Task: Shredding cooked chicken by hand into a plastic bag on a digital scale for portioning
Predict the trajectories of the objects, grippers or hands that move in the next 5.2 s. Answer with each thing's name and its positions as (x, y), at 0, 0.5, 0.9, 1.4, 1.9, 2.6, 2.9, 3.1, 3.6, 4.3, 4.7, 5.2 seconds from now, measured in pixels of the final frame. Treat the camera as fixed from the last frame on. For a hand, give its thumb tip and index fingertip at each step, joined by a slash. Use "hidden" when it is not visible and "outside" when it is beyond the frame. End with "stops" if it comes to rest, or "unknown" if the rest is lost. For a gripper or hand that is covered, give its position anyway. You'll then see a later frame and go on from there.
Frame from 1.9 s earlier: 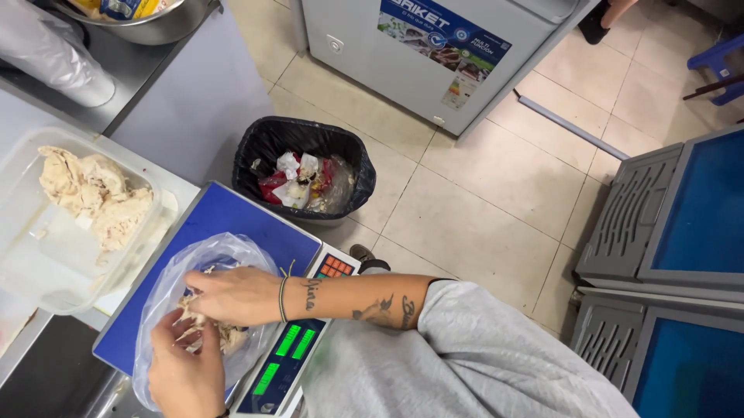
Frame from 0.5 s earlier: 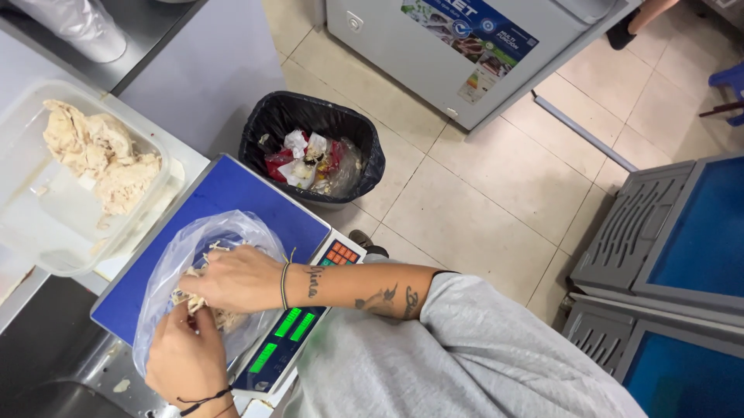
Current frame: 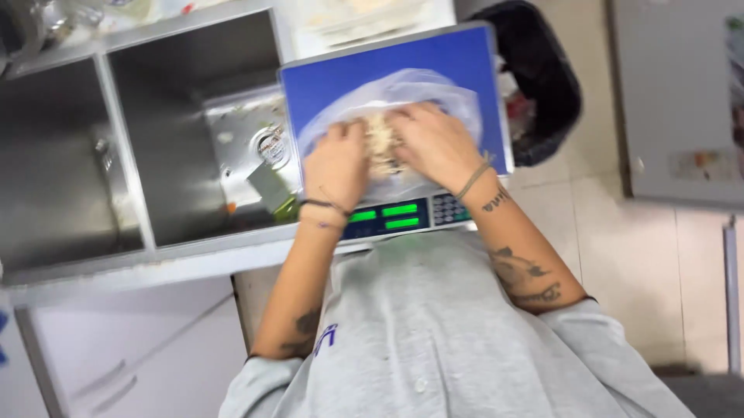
large piece of cooked chicken: outside outside outside outside outside outside (421, 78) (407, 143) (400, 144) (402, 125) (407, 123) (399, 125)
pile of shredded chicken: (382, 143) (393, 140) (382, 141) (387, 139) (380, 145) (375, 151) (384, 160) stops
left hand: (363, 161)/(359, 128) (362, 140)/(369, 133) (369, 157)/(383, 140) (381, 158)/(396, 133) (381, 160)/(386, 141) (357, 156)/(358, 132) (402, 149)/(351, 67) (399, 176)/(382, 118) (404, 172)/(385, 131) (384, 150)/(373, 134) (382, 157)/(380, 123) (379, 138)/(376, 130)
right hand: (395, 153)/(387, 124) (423, 117)/(394, 110) (405, 148)/(396, 132) (416, 146)/(404, 141) outside outside (400, 113)/(418, 35) (386, 183)/(394, 104) (396, 156)/(391, 132) (386, 151)/(378, 112) (400, 134)/(399, 127) (399, 142)/(384, 121)

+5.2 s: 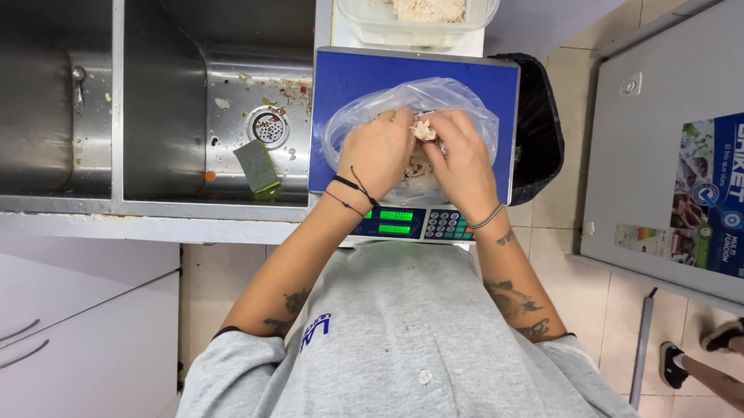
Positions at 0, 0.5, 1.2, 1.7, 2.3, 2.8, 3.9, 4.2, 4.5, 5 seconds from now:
left hand: (406, 136)/(405, 128) (400, 144)/(406, 100) (412, 156)/(404, 117) (418, 167)/(428, 117) (415, 148)/(418, 121) (416, 147)/(423, 119) (422, 148)/(427, 120) (429, 136)/(423, 119) (418, 140)/(411, 115) (413, 137)/(409, 127)
right hand: (427, 144)/(419, 121) (433, 143)/(433, 122) (421, 149)/(418, 96) (432, 155)/(427, 129) (440, 130)/(436, 139) (447, 134)/(435, 123) (434, 149)/(442, 124) (428, 150)/(444, 119) (436, 139)/(438, 125) (456, 139)/(456, 124)

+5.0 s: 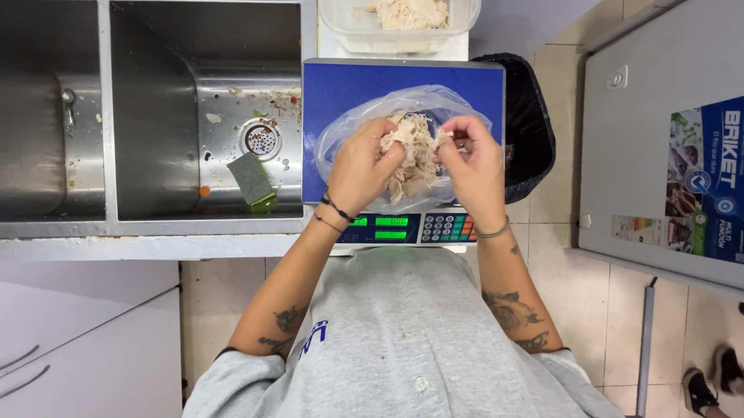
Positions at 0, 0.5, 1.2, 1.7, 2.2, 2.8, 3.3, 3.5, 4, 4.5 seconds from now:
large piece of cooked chicken: (403, 136) (407, 134) (404, 145) (402, 151) (401, 141) (408, 139) (396, 128) (409, 136) stops
left hand: (400, 145)/(395, 135) (398, 151)/(396, 133) (392, 156)/(404, 138) (411, 168)/(403, 145) (400, 168)/(392, 146) (388, 160)/(405, 107) (395, 139)/(396, 95) (404, 147)/(403, 103) (403, 143)/(402, 131) (409, 150)/(408, 116)
right hand: (442, 144)/(441, 130) (427, 147)/(426, 135) (430, 150)/(429, 135) (417, 154)/(421, 134) (424, 142)/(418, 137) (436, 136)/(418, 122) (397, 164)/(398, 117) (407, 150)/(404, 123) (415, 142)/(412, 145) (410, 144)/(405, 124)

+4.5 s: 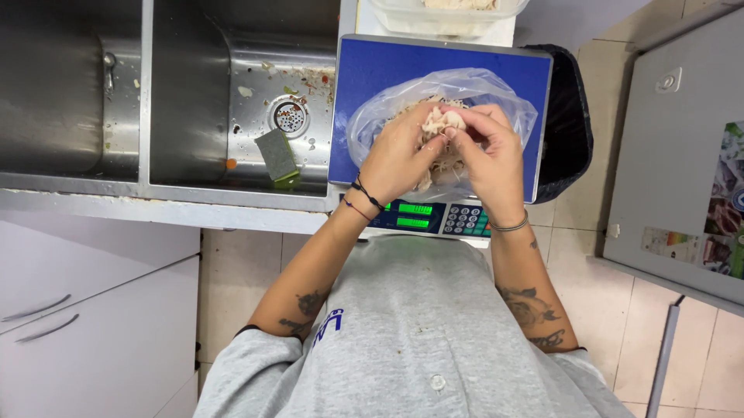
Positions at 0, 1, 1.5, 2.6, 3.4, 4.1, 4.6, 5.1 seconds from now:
pile of shredded chicken: (441, 157) (441, 157) (441, 157) (441, 157) (441, 157) (440, 144) (437, 143) (435, 139)
left hand: (445, 138)/(448, 102) (421, 126)/(436, 104) (411, 132)/(441, 99) (434, 131)/(431, 118) (393, 132)/(417, 97) (404, 139)/(412, 132) (435, 138)/(432, 126) (412, 141)/(412, 112)
right hand: (447, 131)/(445, 110) (466, 131)/(461, 110) (468, 134)/(470, 121) (471, 121)/(466, 107) (482, 128)/(461, 114) (456, 131)/(451, 108) (445, 136)/(445, 104) (452, 150)/(445, 124)

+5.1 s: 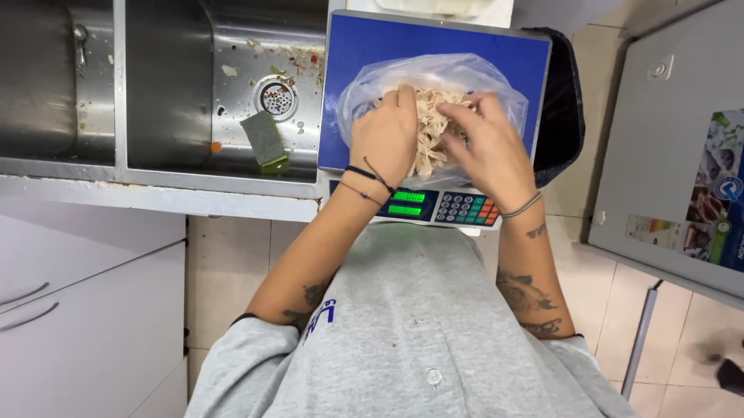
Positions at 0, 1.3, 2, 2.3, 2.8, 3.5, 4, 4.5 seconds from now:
left hand: (406, 128)/(406, 96) (401, 132)/(410, 97) (394, 126)/(394, 109) (392, 126)/(395, 107) (403, 129)/(421, 87) (432, 143)/(424, 144) (412, 116)/(416, 100) (418, 118)/(434, 94)
right hand: (448, 138)/(440, 110) (443, 137)/(425, 100) (437, 103)/(451, 99) (444, 120)/(449, 115) (442, 125)/(442, 83) (450, 110)/(448, 92) (452, 111)/(442, 74) (441, 109)/(452, 87)

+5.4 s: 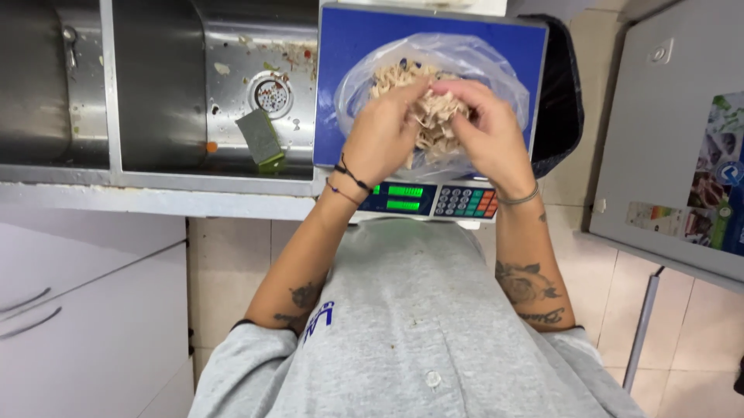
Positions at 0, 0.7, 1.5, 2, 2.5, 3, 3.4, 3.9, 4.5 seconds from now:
pile of shredded chicken: (428, 109) (428, 117) (426, 105) (427, 116) (429, 113) (420, 104) (415, 101) (423, 104) (423, 101)
left hand: (416, 119)/(431, 86) (420, 104)/(421, 57) (380, 115)/(401, 92) (425, 113)/(430, 99) (392, 117)/(402, 107) (388, 138)/(390, 130) (391, 131)/(380, 129) (396, 138)/(401, 117) (420, 120)/(423, 102)
right hand: (452, 118)/(433, 86) (433, 108)/(433, 96) (408, 131)/(412, 120) (433, 109)/(436, 107) (448, 102)/(472, 114) (422, 149)/(424, 135) (430, 133)/(428, 123) (448, 108)/(437, 90) (428, 137)/(423, 102)

